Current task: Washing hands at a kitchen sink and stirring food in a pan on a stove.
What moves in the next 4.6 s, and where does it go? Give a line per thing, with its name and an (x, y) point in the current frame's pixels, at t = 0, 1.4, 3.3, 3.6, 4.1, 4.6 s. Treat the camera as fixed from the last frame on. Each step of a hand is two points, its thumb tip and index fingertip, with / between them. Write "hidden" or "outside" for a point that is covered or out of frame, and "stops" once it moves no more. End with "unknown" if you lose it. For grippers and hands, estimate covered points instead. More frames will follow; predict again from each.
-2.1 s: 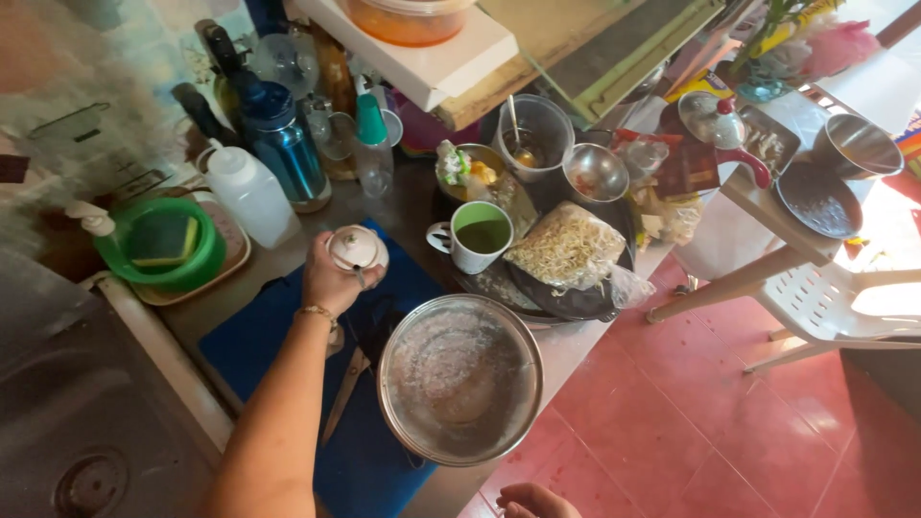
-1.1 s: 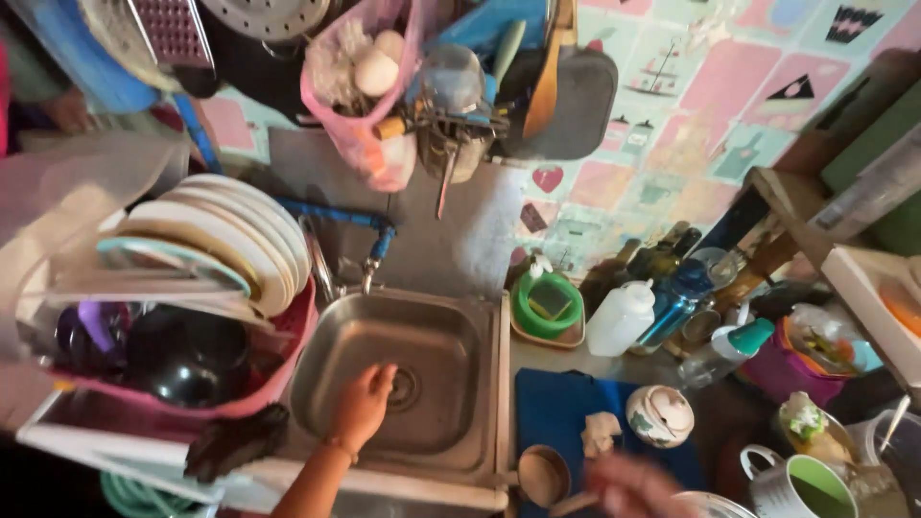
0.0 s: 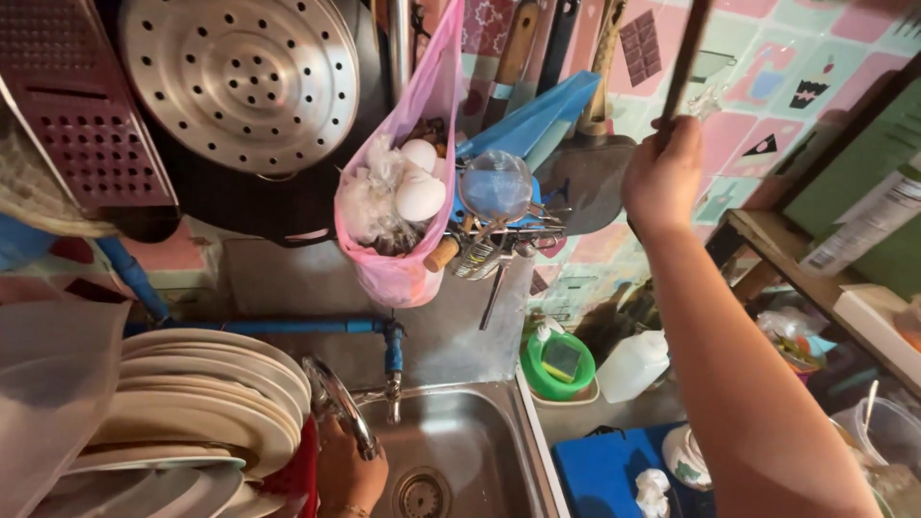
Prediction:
white ceramic sugar bowl with lid: (688, 458) (688, 458) (684, 448) (688, 450) (685, 448) (700, 438)
wooden spatula: (685, 65) outside outside outside (675, 516) outside
left hand: (367, 441)/(348, 427) (350, 440)/(346, 423) (699, 470)/(665, 421) (698, 470)/(673, 427) (705, 473)/(671, 424) (713, 460)/(687, 407)
right hand: (653, 146)/(658, 132) outside outside outside (708, 471)/(698, 487) (732, 466)/(719, 472)

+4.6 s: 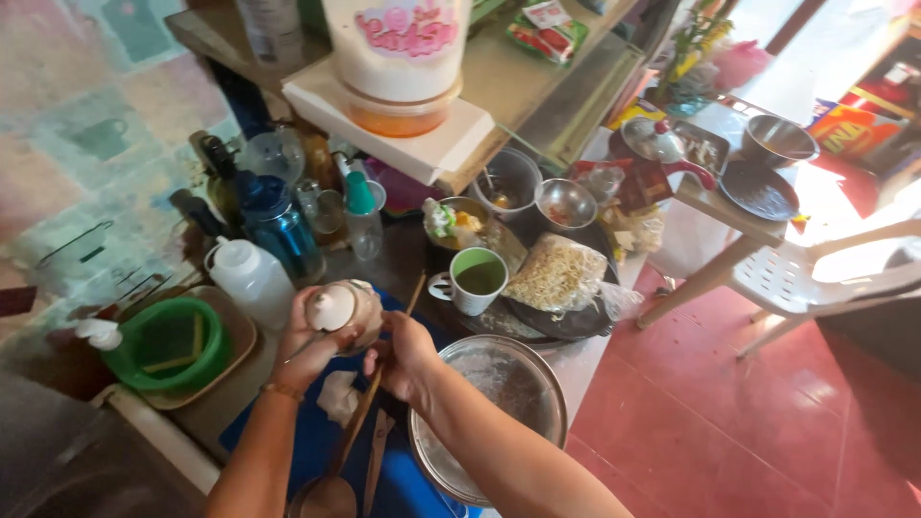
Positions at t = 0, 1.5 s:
white ceramic sugar bowl with lid: (343, 314) outside
wooden spatula: (367, 403) outside
left hand: (366, 323)/(326, 285) (913, 259)/(896, 194)
right hand: (382, 317)/(381, 327) outside

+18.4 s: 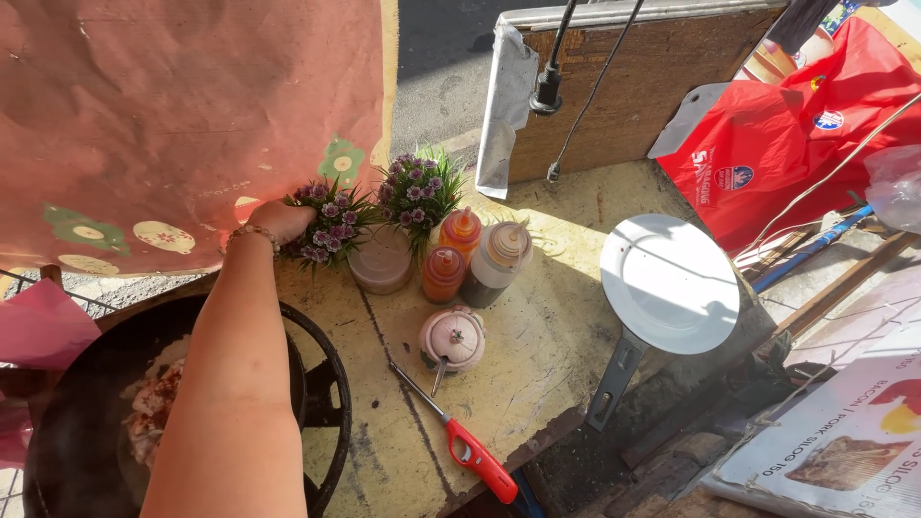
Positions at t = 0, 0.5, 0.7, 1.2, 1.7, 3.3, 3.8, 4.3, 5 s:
wooden spatula: hidden hidden (389, 280) (387, 245) (382, 241) (464, 402) (493, 444) (515, 475) (260, 410)
small potted plant with purple flowers: (325, 223) (333, 219) (332, 222) (335, 228) (329, 250) (385, 280) stops
round translucent plastic container: (381, 260) (381, 260) (381, 260) (381, 260) (381, 260) (381, 260) (368, 227) stops
black frying pan with meat: (151, 417) (151, 417) (151, 417) (151, 417) (151, 417) (151, 417) (151, 417) (151, 417) (187, 408)
left hand: (313, 220)/(296, 224) (325, 219)/(313, 201) (323, 227)/(316, 181) (335, 233)/(327, 194) (327, 237)/(303, 223) (394, 269)/(377, 270) (383, 230)/(359, 199) outside outside

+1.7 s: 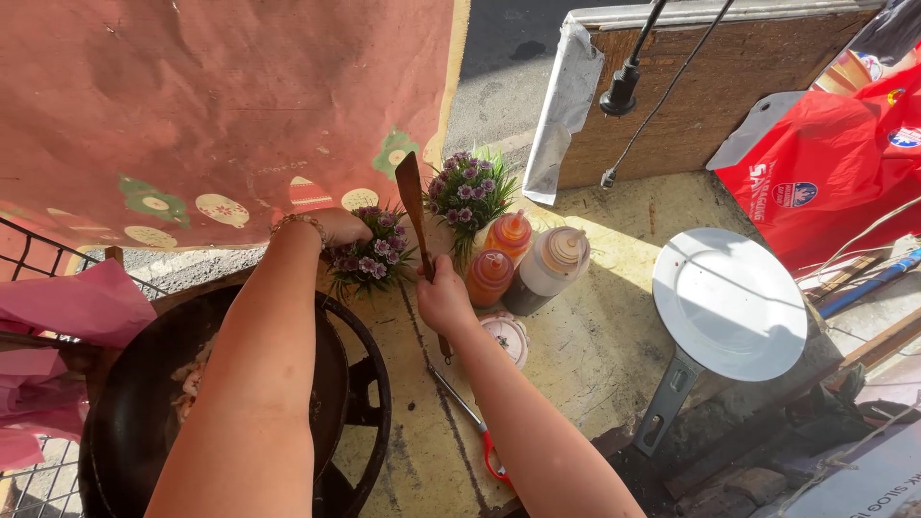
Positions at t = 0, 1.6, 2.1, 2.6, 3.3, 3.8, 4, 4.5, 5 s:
wooden spatula: (422, 242) (502, 411) (528, 457) (548, 493) (299, 402) (298, 419) (280, 405) (262, 396) (263, 406)
small potted plant with purple flowers: (371, 248) (425, 281) stops
round translucent plastic container: (422, 255) (422, 255) (416, 226) (406, 233) stops
black frying pan with meat: (194, 396) (194, 396) (194, 396) (194, 396) (229, 394) (223, 395) stops
left hand: (369, 235)/(347, 220) (432, 271)/(415, 271) (428, 231)/(405, 198) outside outside outside outside outside outside
right hand: (427, 278)/(424, 270) (486, 469)/(477, 435) unknown

